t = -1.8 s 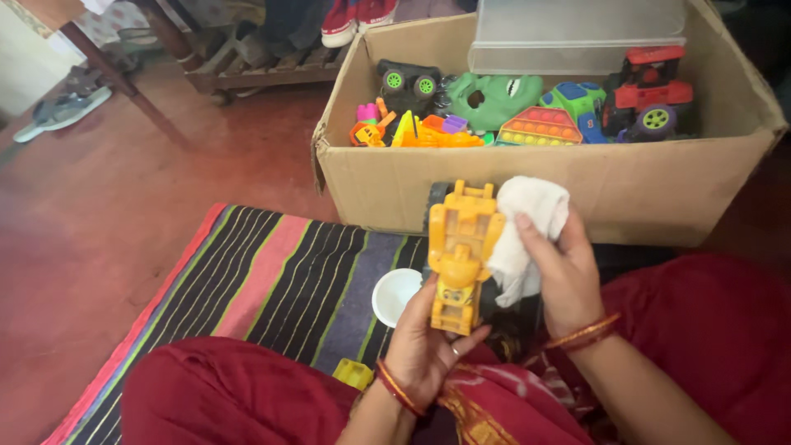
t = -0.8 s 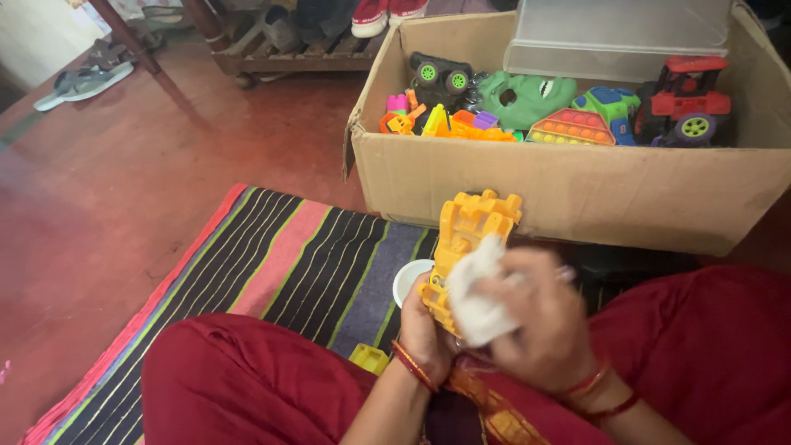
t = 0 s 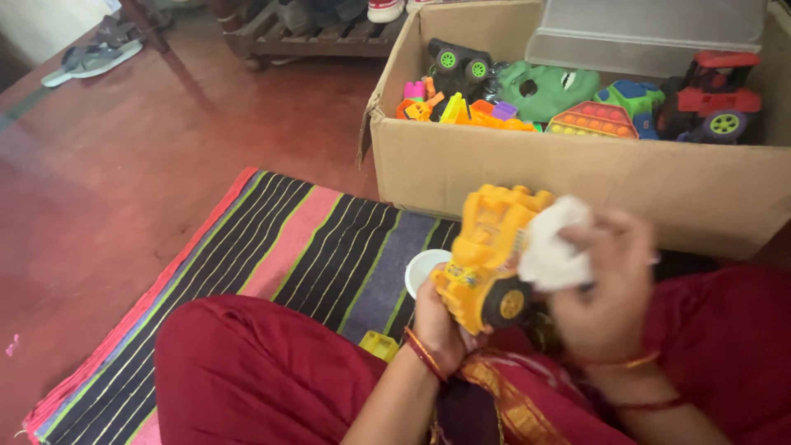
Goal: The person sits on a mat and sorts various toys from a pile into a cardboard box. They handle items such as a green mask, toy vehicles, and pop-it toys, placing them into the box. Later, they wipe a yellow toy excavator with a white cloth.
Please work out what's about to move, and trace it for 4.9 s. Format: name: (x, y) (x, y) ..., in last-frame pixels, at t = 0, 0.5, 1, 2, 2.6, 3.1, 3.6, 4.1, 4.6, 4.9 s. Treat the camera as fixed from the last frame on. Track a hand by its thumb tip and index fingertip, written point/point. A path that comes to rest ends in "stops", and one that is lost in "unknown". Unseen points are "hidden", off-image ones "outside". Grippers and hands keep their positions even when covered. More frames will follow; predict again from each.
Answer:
yellow toy excavator: (488, 260) (490, 248) (498, 254) (513, 287) (496, 297) (504, 294) (516, 288) (514, 292) (496, 308) (504, 293)
white cloth: (552, 247) (468, 310) (454, 316) (551, 249) (514, 258) (534, 252) (566, 251) (538, 245) (491, 265) (525, 249)
left hand: (447, 261)/(495, 266) (445, 262)/(486, 265) (454, 260)/(490, 262) (509, 299)/(469, 276) (498, 300)/(471, 278) (505, 298)/(473, 276) (533, 327)/(469, 267) (528, 335)/(482, 269) (525, 326)/(483, 262) (522, 327)/(457, 247)
right hand: (554, 274)/(556, 236) (482, 334)/(468, 306) (477, 335)/(457, 307) (544, 267)/(537, 239) (523, 277)/(509, 252) (542, 270)/(526, 238) (572, 261)/(555, 234) (539, 269)/(527, 245) (515, 293)/(487, 269) (542, 274)/(518, 250)

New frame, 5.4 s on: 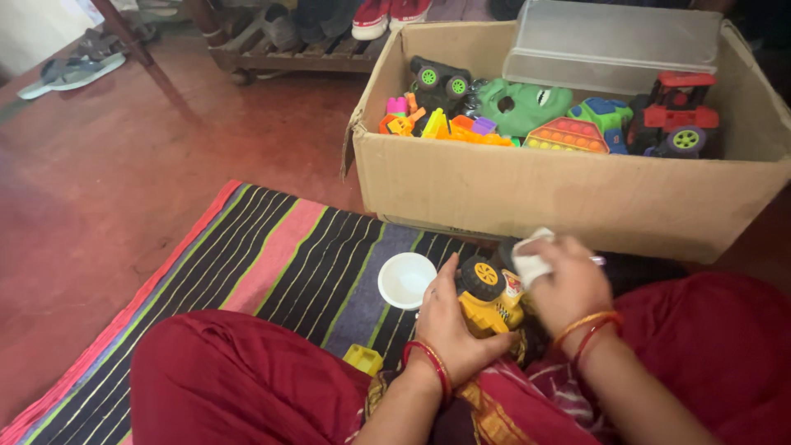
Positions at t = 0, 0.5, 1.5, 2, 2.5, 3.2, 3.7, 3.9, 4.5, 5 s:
yellow toy excavator: (497, 297) (506, 291) (521, 259) (524, 267) (478, 309) (521, 263) (480, 316) (483, 312) (479, 320) (519, 258)
white cloth: (531, 257) (552, 244) (462, 284) (463, 298) (487, 271) (448, 292) (483, 279) (483, 272) (473, 279) (480, 284)
left hand: (511, 338)/(450, 255) (512, 336)/(452, 254) (509, 330)/(480, 274) (510, 328)/(491, 282) (507, 334)/(460, 265) (503, 327)/(489, 266) (509, 327)/(463, 261) (511, 332)/(465, 261) (509, 326)/(471, 262) (507, 322)/(461, 260)
right hand: (544, 275)/(524, 252) (557, 264)/(538, 238) (493, 311)/(465, 288) (492, 317)/(466, 297) (512, 294)/(489, 269) (470, 318)/(451, 305) (503, 309)/(481, 289) (501, 293)/(488, 278) (500, 302)/(477, 284) (498, 316)/(478, 293)

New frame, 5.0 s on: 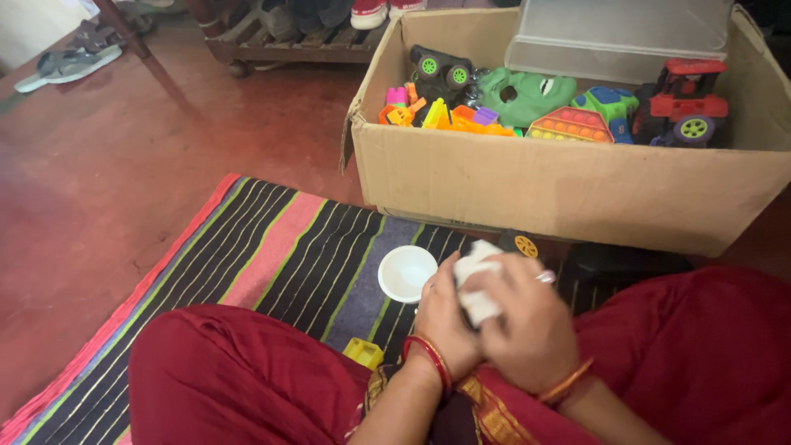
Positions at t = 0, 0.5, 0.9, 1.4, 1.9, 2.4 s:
yellow toy excavator: (517, 253) (492, 295) (490, 296) (520, 255) (516, 265) (496, 294)
white cloth: (477, 279) (520, 264) (516, 267) (474, 283) (462, 293) (523, 264)
right hand: (495, 311)/(475, 288) (533, 281)/(518, 260) (532, 279)/(520, 261) (493, 303)/(480, 287) (484, 314)/(465, 297) (528, 278)/(520, 256)

